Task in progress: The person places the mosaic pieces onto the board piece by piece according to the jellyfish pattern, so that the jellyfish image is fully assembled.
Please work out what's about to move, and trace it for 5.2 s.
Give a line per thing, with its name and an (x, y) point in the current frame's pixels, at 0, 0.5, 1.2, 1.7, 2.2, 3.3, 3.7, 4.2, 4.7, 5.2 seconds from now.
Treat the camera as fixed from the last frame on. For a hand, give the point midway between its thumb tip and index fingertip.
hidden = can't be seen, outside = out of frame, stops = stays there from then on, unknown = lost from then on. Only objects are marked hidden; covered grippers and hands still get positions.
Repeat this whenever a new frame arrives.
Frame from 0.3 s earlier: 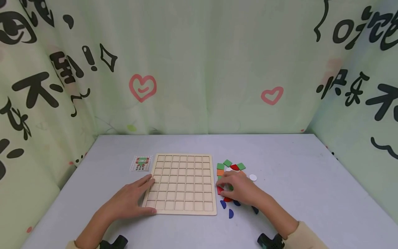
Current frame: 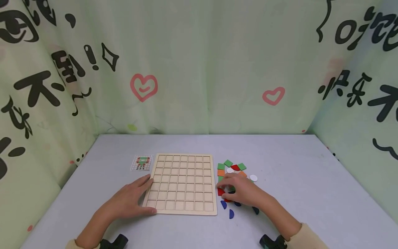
red quarter-circle tile: (221, 192) (222, 190) (213, 176) (210, 171) (202, 169) (197, 165) stops
right hand: (224, 191) (225, 190) (217, 176) (214, 170) (210, 168) (203, 165) (203, 164) (204, 163) (215, 165) (223, 170)

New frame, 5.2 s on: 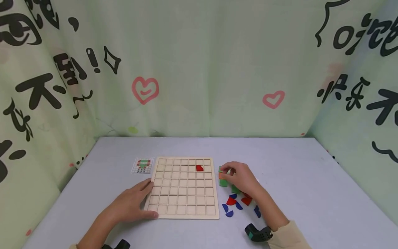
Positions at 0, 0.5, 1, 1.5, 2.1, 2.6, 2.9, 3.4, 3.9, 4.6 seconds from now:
green square tile: (223, 183) (223, 183) (223, 183) (223, 183) (222, 177) (216, 172) (211, 170) (200, 167) (196, 167) (191, 168)
right hand: (225, 172) (226, 181) (228, 182) (228, 182) (227, 177) (221, 172) (217, 170) (207, 168) (203, 167) (197, 167)

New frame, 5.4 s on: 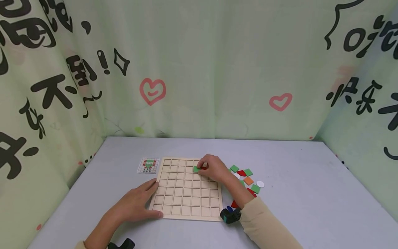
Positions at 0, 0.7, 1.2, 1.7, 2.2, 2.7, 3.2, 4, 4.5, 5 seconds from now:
green square tile: (227, 171) (227, 171) (227, 171) (227, 171) (227, 171) (228, 171) (229, 173) (227, 174) (218, 172) (205, 168)
right hand: (203, 169) (212, 167) (221, 166) (228, 166) (232, 169) (234, 169) (232, 173) (231, 172) (224, 171) (211, 168)

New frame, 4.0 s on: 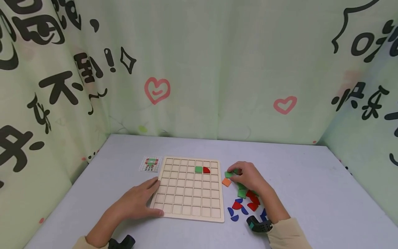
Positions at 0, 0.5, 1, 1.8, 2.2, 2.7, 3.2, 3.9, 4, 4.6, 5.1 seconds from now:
green square tile: (229, 175) (220, 173) (207, 168) (200, 169) (195, 168) (191, 168) stops
right hand: (233, 173) (226, 172) (213, 169) (206, 169) (202, 168) (198, 168) (196, 169) (205, 167) (207, 166) (221, 167) (229, 166)

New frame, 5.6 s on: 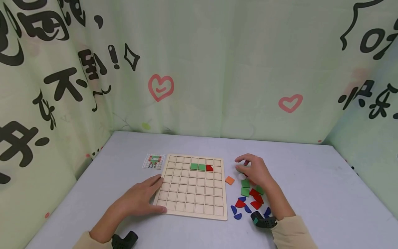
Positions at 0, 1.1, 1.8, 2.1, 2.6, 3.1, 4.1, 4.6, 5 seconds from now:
green square tile: hidden (238, 170) (233, 171) (231, 169) (225, 169) (217, 167) (203, 165) (197, 166) (195, 166)
right hand: (240, 163) (241, 169) (238, 170) (238, 170) (231, 169) (224, 167) (210, 166) (205, 167) (202, 167)

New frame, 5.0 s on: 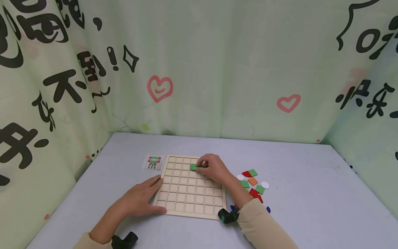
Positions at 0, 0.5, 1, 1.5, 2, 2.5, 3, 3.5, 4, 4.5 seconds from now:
green square tile: (194, 167) (190, 167) (186, 167) stops
right hand: (202, 167) (197, 166) (193, 166) (192, 166) (198, 166) (213, 167) (228, 167) (242, 168) (251, 171) (249, 172)

